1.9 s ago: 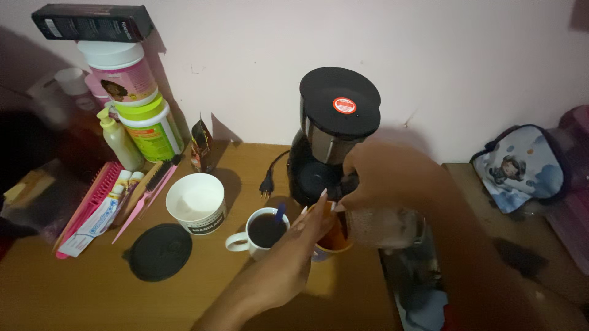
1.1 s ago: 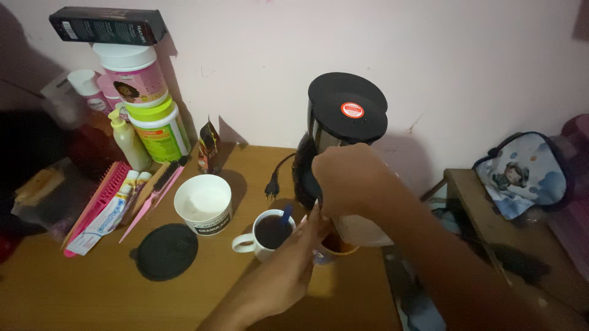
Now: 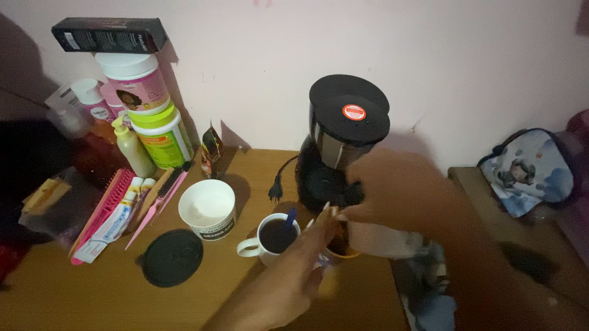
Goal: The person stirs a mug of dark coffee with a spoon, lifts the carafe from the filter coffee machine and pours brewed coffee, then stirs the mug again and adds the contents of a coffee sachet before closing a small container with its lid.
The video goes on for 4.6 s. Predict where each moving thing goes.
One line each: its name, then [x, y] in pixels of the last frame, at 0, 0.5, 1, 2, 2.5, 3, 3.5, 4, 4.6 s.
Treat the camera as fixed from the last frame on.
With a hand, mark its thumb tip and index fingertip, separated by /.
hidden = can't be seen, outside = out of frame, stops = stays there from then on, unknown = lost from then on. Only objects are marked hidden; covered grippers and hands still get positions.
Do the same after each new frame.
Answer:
glass coffee carafe with black lid: [375, 232] [408, 221] [421, 214] [364, 191] [347, 187] [333, 182] [327, 180] [328, 183] [332, 177]
left hand: [318, 273]/[329, 211] [370, 256]/[380, 196] [364, 265]/[363, 201] [305, 195]/[327, 178] [299, 192]/[314, 172] [292, 187]/[305, 166] [288, 187]/[301, 165] [290, 201]/[302, 170] [280, 214]/[286, 203]
right hand: [350, 220]/[371, 202] [428, 215]/[437, 209] [463, 213]/[465, 206] [388, 181]/[395, 190] [369, 172]/[374, 181] [356, 167]/[358, 175] [349, 161]/[347, 161] [353, 164]/[349, 163] [374, 181]/[378, 182]

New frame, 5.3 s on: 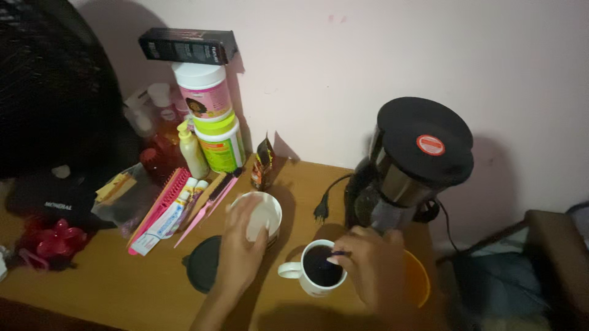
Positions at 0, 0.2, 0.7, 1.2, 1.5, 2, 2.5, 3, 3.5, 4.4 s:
blue-handled spoon: [334, 257] [340, 252] [328, 223] [323, 214] [332, 223] [382, 228] [424, 283] hidden hidden hidden
white sugar tub: [259, 218] [256, 218] [265, 218] [309, 214] [331, 215] [358, 217] [270, 196] [258, 213] [265, 218] [265, 218]
yellow and purple plastic cup: [412, 279] [412, 279] [412, 279] [412, 279] [412, 279] [412, 279] [412, 279] [412, 279] [412, 279] [390, 282]
left hand: [265, 227]/[258, 196] [275, 233]/[234, 191] [286, 236]/[230, 187] [334, 248]/[265, 173] [354, 252]/[293, 173] [376, 251]/[312, 164] [291, 211]/[222, 160] [276, 225]/[217, 179] [297, 232]/[259, 181] [398, 308]/[375, 219]
right hand: [333, 259]/[337, 252] [357, 253]/[354, 250] [369, 220]/[369, 214] [358, 218]/[362, 209] [365, 230]/[368, 223] [438, 237]/[432, 233] [488, 291]/[484, 286] [374, 278]/[376, 266] [376, 288]/[377, 276] [383, 270]/[380, 268]

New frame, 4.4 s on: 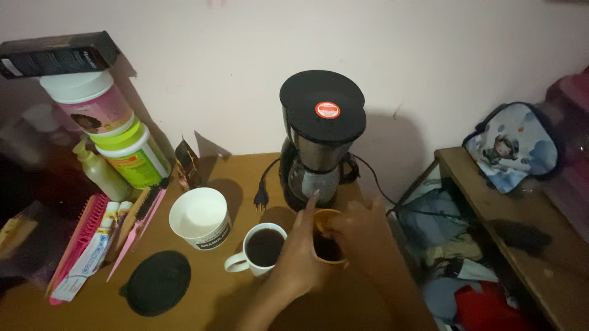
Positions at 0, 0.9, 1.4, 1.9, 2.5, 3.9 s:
yellow and purple plastic cup: [328, 239] [328, 239] [327, 239] [329, 239] [329, 239] [330, 219]
left hand: [347, 261]/[311, 189] [346, 263]/[315, 193] [340, 264]/[325, 201] [338, 267]/[328, 207] [338, 267]/[327, 208] [343, 231]/[325, 195]
right hand: [331, 233]/[328, 232] [326, 233]/[324, 227] [326, 235]/[324, 227] [323, 238]/[322, 231] [326, 235]/[325, 226] [328, 226]/[332, 218]

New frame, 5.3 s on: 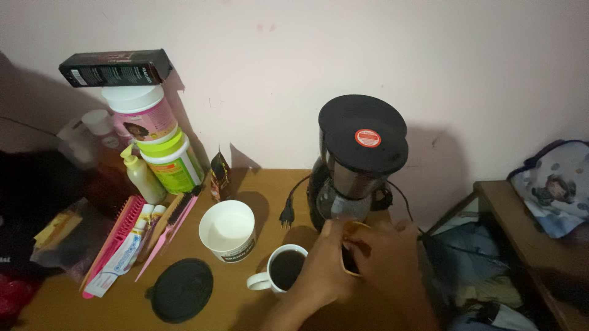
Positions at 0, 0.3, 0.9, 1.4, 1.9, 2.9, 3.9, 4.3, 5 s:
left hand: [366, 275]/[354, 226] [361, 269]/[354, 225] [361, 271]/[354, 224] [364, 274]/[355, 224] [365, 262]/[355, 227] [367, 274]/[351, 221] [371, 271]/[356, 218] [364, 268]/[352, 218] [365, 287]/[333, 210]
right hand: [348, 244]/[348, 237] [349, 253]/[350, 243] [346, 255]/[344, 242] [349, 255]/[349, 245] [355, 246]/[355, 238] [352, 240]/[353, 237] [351, 248]/[356, 241] [351, 260]/[355, 248] [349, 261]/[351, 250]

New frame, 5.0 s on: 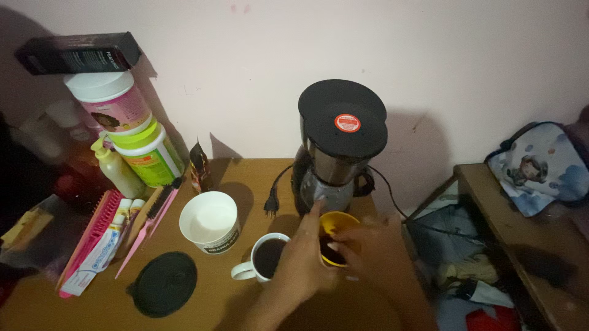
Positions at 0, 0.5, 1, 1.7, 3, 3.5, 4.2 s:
yellow and purple plastic cup: [338, 239] [344, 250] [344, 254] [346, 255] [343, 256] [351, 251] [351, 251]
left hand: [350, 271]/[318, 198] [358, 268]/[317, 212] [366, 270]/[317, 213] [361, 273]/[333, 229] [358, 274]/[330, 227] [323, 315]/[322, 291] [244, 246]/[246, 248]
right hand: [334, 247]/[336, 236] [340, 247]/[342, 238] [345, 243]/[346, 236] [347, 243]/[344, 232] [351, 244]/[348, 235] [393, 232]/[390, 221] [283, 252]/[281, 244]

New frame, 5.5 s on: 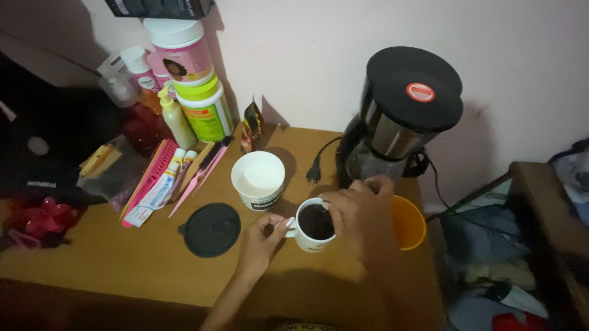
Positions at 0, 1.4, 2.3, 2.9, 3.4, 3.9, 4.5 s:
blue-handled spoon: hidden hidden hidden hidden [320, 226] [352, 209] [382, 222]
left hand: [288, 221]/[288, 225] [287, 223]/[286, 228] [287, 223]/[286, 229] [284, 224]/[284, 229] [285, 224]/[284, 228] [281, 217]/[281, 213] [389, 258]/[350, 188]
right hand: [327, 203]/[322, 198] [325, 213]/[321, 207] [328, 218]/[323, 209] [322, 216]/[321, 210] [323, 225]/[319, 215] [374, 218]/[372, 205] [389, 228]/[390, 219]

